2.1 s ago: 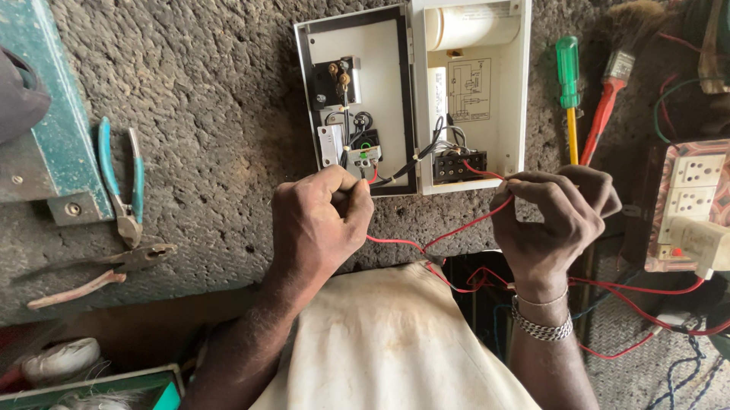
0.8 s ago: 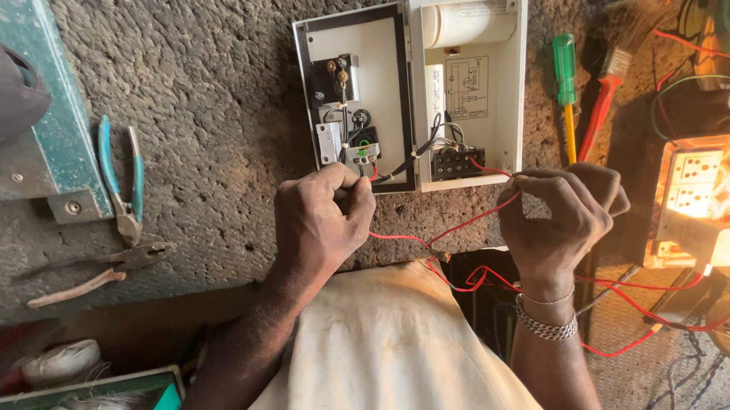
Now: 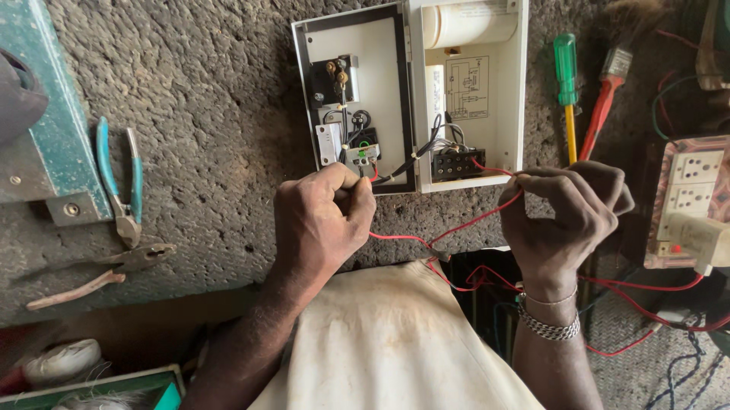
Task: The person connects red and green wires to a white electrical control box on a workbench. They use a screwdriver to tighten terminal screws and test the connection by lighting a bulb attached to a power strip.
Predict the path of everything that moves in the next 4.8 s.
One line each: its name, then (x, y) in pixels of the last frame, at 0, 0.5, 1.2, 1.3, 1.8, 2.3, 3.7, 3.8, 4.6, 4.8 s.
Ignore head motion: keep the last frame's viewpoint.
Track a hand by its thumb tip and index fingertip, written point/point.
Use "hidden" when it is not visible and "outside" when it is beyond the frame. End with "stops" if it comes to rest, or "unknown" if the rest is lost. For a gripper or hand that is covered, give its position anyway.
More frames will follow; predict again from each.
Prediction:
right hand: (517, 184)/(518, 189) (521, 183)/(521, 190) (524, 183)/(522, 188) (523, 184)/(522, 189) (518, 185)/(517, 192) (518, 180)/(515, 191) (501, 181)/(501, 191) (500, 180)/(501, 191) (521, 180)/(515, 190) (514, 182)/(510, 192)

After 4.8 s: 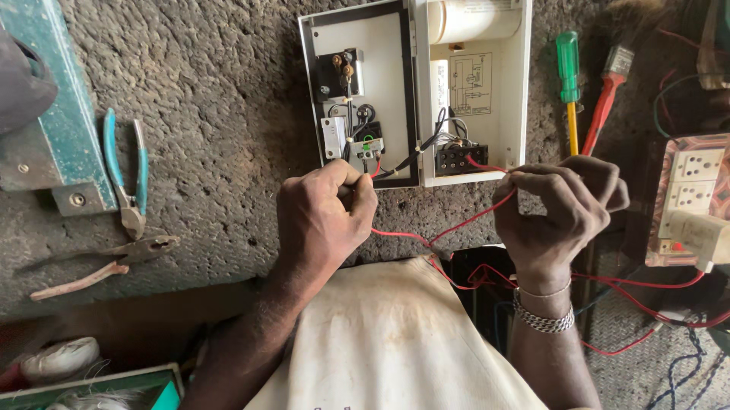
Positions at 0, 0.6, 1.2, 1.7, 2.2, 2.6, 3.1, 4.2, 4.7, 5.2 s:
red test lead wire: (498, 203) (487, 199) (486, 193) (487, 195) (488, 198) (482, 191) (493, 195) (494, 194) (501, 194) (507, 190)
left hand: (370, 175)/(357, 189) (369, 174)/(355, 188) (355, 179)/(343, 195) (358, 175)/(346, 189) stops
right hand: (513, 179)/(509, 188) (495, 178)/(499, 183) (499, 175)/(499, 181) (497, 173)/(501, 185) (493, 173)/(498, 178) (487, 171)/(493, 175) (498, 171)/(500, 179) (507, 172)/(508, 179) (511, 173)/(514, 184) (520, 175)/(520, 180)

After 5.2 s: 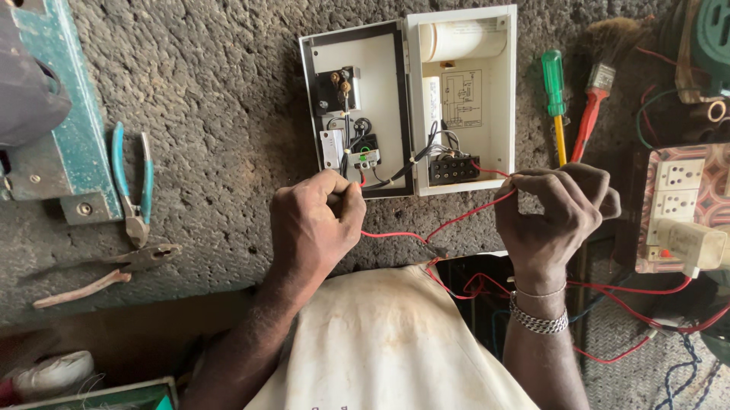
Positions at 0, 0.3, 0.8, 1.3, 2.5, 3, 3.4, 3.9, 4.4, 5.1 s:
red test lead wire: (379, 236) (379, 236) (386, 239) (385, 249) (423, 241) (455, 252) (430, 243) (462, 256) (472, 248) (527, 216)
red test lead wire: (498, 200) (500, 201) (496, 202) (498, 208) (477, 251) (468, 252) (553, 239) (463, 253) (466, 245) (531, 215)
left hand: (357, 184)/(345, 198) (357, 185)/(346, 199) (362, 185)/(352, 198) (354, 198)/(350, 211) (419, 259)/(419, 256) (450, 266)/(442, 261) (421, 254)/(419, 256) (449, 271)/(448, 262) (439, 283)/(447, 264) (309, 210)/(306, 199)
right hand: (511, 186)/(511, 191) (510, 184)/(511, 191) (506, 183)/(509, 192) (511, 194)/(515, 185) (478, 275)/(481, 252) (480, 272)/(473, 263) (554, 250)/(547, 251) (467, 273)/(458, 262) (468, 263)/(461, 258) (558, 228)/(560, 219)

